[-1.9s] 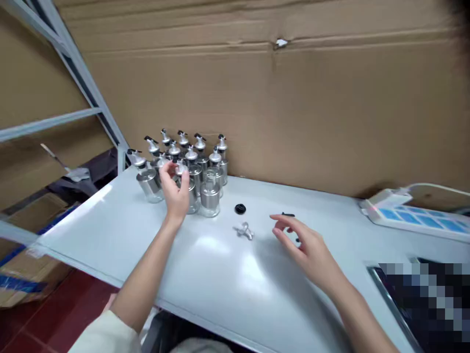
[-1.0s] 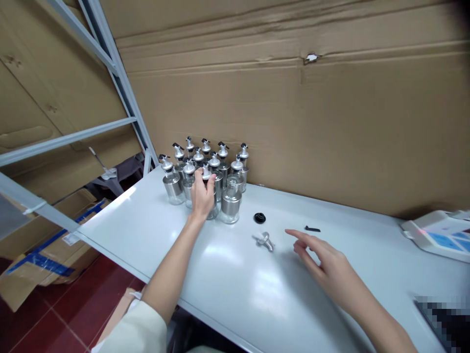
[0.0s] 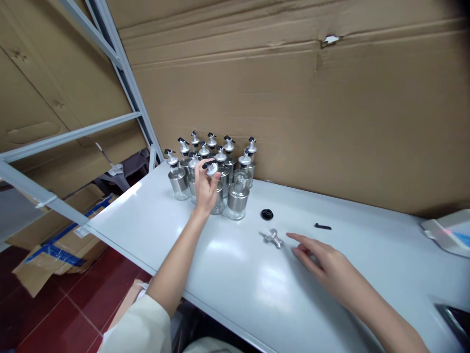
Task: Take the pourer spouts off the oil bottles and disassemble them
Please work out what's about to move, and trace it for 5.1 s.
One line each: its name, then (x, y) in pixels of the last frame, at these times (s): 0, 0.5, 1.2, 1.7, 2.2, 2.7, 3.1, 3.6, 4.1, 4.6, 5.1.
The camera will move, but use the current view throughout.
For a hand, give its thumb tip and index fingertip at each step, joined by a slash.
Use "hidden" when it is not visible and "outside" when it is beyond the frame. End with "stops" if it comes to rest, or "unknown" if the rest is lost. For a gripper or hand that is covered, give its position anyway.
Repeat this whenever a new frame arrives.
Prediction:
silver pourer spout: (212, 169) (230, 194) (299, 258) (310, 259) (314, 286) (306, 267) (297, 257) (305, 258) (304, 264) (314, 272) (316, 268)
black flip lever: hidden (230, 185) (313, 249) (326, 252) (360, 232) (335, 234) (331, 233) (337, 233) (346, 232) stops
small black spout tip: hidden hidden hidden hidden (330, 278) (320, 257) (309, 245) (320, 247) (321, 255) (323, 256) (327, 252)
black rubber stopper: hidden hidden hidden (303, 276) hidden hidden hidden (299, 268) (295, 271) (310, 282) hidden
left hand: (217, 172)/(213, 164) (238, 197)/(230, 181) (298, 249)/(295, 260) (316, 254)/(303, 270) (329, 295)/(311, 296) (324, 272)/(304, 273) (306, 256)/(299, 261) (304, 248)/(307, 266) (303, 251)/(306, 269) (317, 263)/(316, 277) (316, 262)/(317, 273)
right hand: (297, 249)/(285, 238) (300, 247)/(290, 236) (311, 260)/(304, 241) (316, 270)/(307, 252) (369, 223)/(357, 230) (343, 235)/(334, 237) (340, 238)/(326, 237) (332, 236)/(318, 233) (318, 253)/(312, 254) (316, 256)/(322, 265) (318, 245)/(331, 260)

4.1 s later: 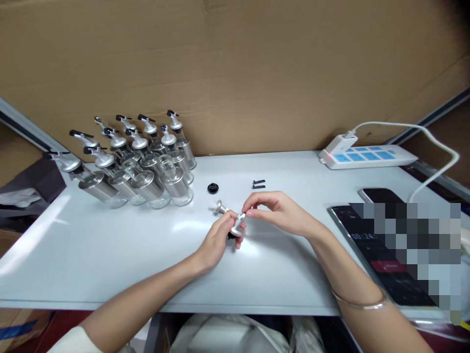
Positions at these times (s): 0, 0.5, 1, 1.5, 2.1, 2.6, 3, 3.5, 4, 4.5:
silver pourer spout: (238, 226) (246, 229) (248, 224) (248, 229) (249, 230) (249, 230) (249, 231) (238, 225) (246, 217) (234, 222)
small black spout tip: (245, 214) (246, 214) (249, 210) (263, 205) (275, 201) (275, 203) hidden hidden hidden (275, 202)
black rubber stopper: (232, 235) (243, 240) hidden hidden hidden hidden hidden (234, 235) (237, 216) (227, 221)
left hand: (235, 215)/(242, 228) (244, 222)/(249, 231) (245, 221)/(251, 228) (248, 225)/(247, 228) (251, 224)/(249, 229) (251, 225)/(248, 229) (251, 225)/(248, 230) (237, 216)/(237, 224) (234, 222)/(238, 213) (226, 217)/(220, 227)
right hand: (245, 213)/(242, 214) (244, 216)/(251, 221) (245, 205)/(257, 212) (276, 187)/(279, 196) (279, 202)/(278, 204) (279, 205)/(270, 199) (262, 195)/(260, 190) (240, 221)/(237, 218) (243, 225)/(251, 232) (232, 224)/(242, 238)

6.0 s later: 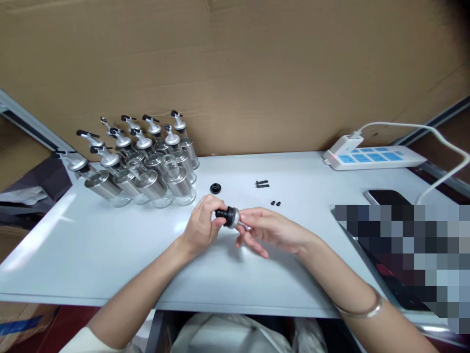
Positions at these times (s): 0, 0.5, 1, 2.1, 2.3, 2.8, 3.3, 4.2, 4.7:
silver pourer spout: (238, 220) (240, 197) (237, 230) (231, 222) stops
black rubber stopper: (225, 216) (209, 188) (209, 194) stops
left hand: (223, 224)/(227, 213) (210, 190)/(213, 185) (205, 195)/(211, 187) (205, 189)/(206, 181) (105, 173)/(99, 171) (117, 161)/(106, 156) (119, 161)/(107, 155) (113, 160)/(99, 150) (106, 159)/(95, 153)
right hand: (237, 216)/(244, 234) (245, 200)/(241, 207) (246, 229)/(239, 230) (241, 223)/(237, 228) (240, 218)/(237, 225) (241, 215)/(238, 222) (241, 214)/(239, 221) (240, 212)/(240, 219) (238, 212)/(240, 226)

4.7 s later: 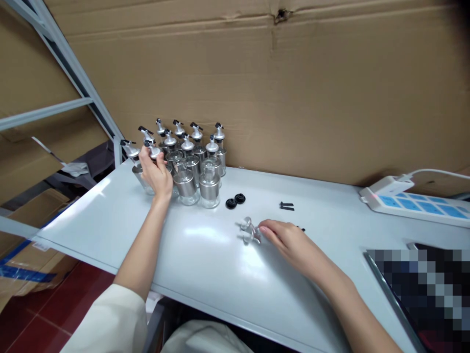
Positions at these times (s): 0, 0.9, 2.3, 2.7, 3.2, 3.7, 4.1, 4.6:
silver pourer spout: (154, 151) (137, 153) (276, 272) (276, 276) (276, 277) (276, 278) (276, 277) (267, 249)
black flip lever: (149, 143) (128, 144) (306, 211) (297, 213) (293, 212) (289, 204) (288, 207) (296, 210)
small black spout tip: hidden hidden (287, 258) (288, 264) (286, 265) (287, 267) (288, 266) (275, 236)
black rubber stopper: hidden hidden (266, 276) (266, 278) (265, 279) (265, 280) (266, 279) (260, 255)
left hand: (157, 152)/(149, 145) (143, 161)/(136, 150) (288, 290)/(275, 271) (288, 294)/(276, 276) (286, 294)/(274, 277) (285, 294)/(274, 277) (288, 293)/(275, 276) (275, 258)/(268, 252)
right hand: (263, 226)/(261, 240) (262, 226)/(259, 233) (310, 203)/(294, 215) (304, 211)/(297, 213) (300, 215)/(289, 217) (298, 215)/(282, 209) (288, 214)/(280, 204) (295, 209)/(284, 203)

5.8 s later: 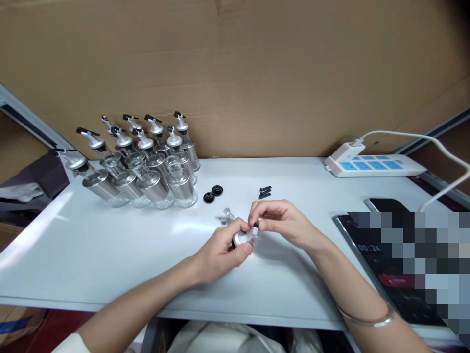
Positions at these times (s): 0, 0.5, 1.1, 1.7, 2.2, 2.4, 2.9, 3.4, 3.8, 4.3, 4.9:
silver pourer spout: (245, 238) (244, 240) (248, 229) (246, 222) (245, 224) (245, 225) (243, 227) (244, 227) stops
small black spout tip: (256, 226) (256, 229) (257, 215) (252, 209) (253, 210) (254, 210) (274, 205) (289, 202) (285, 209) (278, 207) (274, 210)
black rubber stopper: (234, 242) (233, 243) (244, 240) (244, 233) (243, 235) (243, 237) (242, 239) stops
left hand: (254, 248)/(246, 245) (246, 251)/(246, 241) (250, 245)/(244, 227) (254, 242)/(242, 226) (254, 241)/(241, 226) (255, 243)/(239, 229) (252, 241)/(239, 231) stops
right hand: (256, 226)/(252, 227) (258, 230)/(252, 230) (255, 215)/(255, 218) (251, 205)/(266, 222) (251, 204)/(266, 223) (253, 202)/(272, 221) (277, 196)/(276, 196) (291, 203)/(290, 205) (287, 212)/(282, 209) (279, 211)/(274, 209) (276, 211)/(271, 212)

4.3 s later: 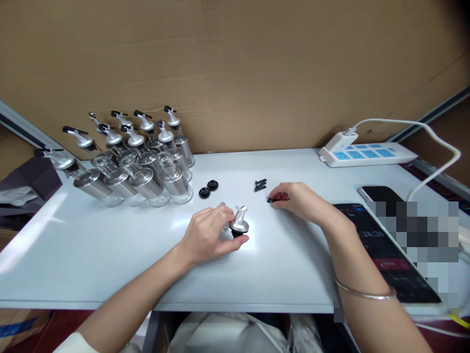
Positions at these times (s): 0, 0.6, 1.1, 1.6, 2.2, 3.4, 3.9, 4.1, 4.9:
silver pourer spout: (239, 221) (240, 222) (240, 222) (240, 222) (241, 222) (248, 218) (246, 219) (243, 220) (231, 214)
black rubber stopper: (237, 232) (238, 234) (238, 234) (238, 234) (238, 234) (239, 220) (236, 219) (233, 220) (222, 212)
left hand: (247, 235)/(235, 225) (248, 236)/(236, 226) (248, 235)/(236, 226) (247, 235)/(236, 225) (248, 235)/(237, 226) (238, 226)/(235, 212) (238, 229)/(237, 216) (237, 228)/(235, 215) (225, 214)/(221, 211)
right hand: (274, 203)/(269, 201) (271, 203)/(266, 205) (273, 205)/(268, 202) (273, 204)/(267, 202) (263, 199)/(261, 197) (244, 210)/(257, 232) (244, 219)/(251, 232) (240, 223)/(245, 229) (233, 218)/(230, 218)

